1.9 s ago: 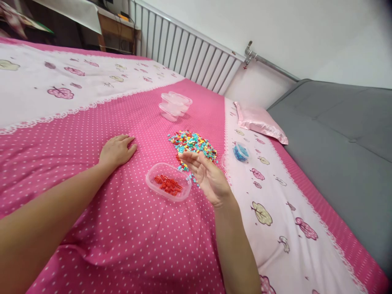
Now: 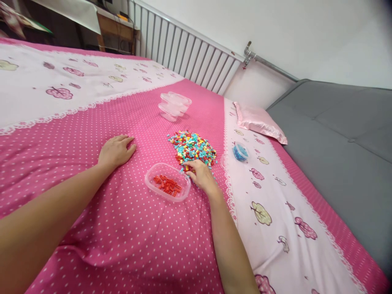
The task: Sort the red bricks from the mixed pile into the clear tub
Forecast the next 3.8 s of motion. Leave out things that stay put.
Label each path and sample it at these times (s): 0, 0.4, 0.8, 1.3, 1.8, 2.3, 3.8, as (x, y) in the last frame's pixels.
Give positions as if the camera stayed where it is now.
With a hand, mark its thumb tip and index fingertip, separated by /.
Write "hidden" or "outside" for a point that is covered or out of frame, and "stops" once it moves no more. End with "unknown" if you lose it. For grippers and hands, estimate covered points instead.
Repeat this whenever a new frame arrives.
handful of red bricks: hidden (192, 169) (202, 167) (200, 169) (197, 169) (208, 168) hidden
right hand: (187, 172)/(183, 165) (189, 171)/(187, 170) (198, 168)/(197, 167) (194, 169)/(194, 169) (196, 171)/(194, 170) (206, 157)/(206, 157) (188, 169)/(190, 166)

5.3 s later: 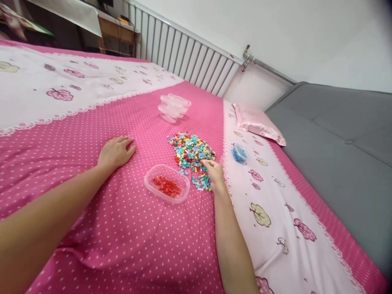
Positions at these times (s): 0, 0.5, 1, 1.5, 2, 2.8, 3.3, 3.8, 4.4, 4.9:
handful of red bricks: hidden (204, 169) (201, 168) (208, 164) (210, 168) (197, 170) (213, 166) (208, 168) (202, 170) (200, 171)
right hand: (203, 160)/(201, 161) (200, 172)/(194, 171) (195, 169)/(195, 168) (198, 161)/(199, 161) (207, 158)/(205, 158) (192, 171)/(191, 171) (217, 158)/(215, 156) (198, 169)/(199, 168) (196, 173)/(198, 169) (196, 173)/(196, 173)

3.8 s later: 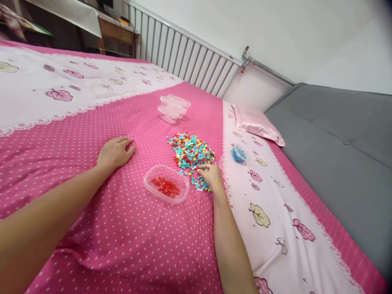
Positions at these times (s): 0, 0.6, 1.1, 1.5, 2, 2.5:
right hand: (198, 169)/(198, 169) (195, 173)/(198, 170) (195, 174)/(196, 173) (201, 161)/(201, 161) (213, 155)/(207, 151) (206, 151)/(181, 153)

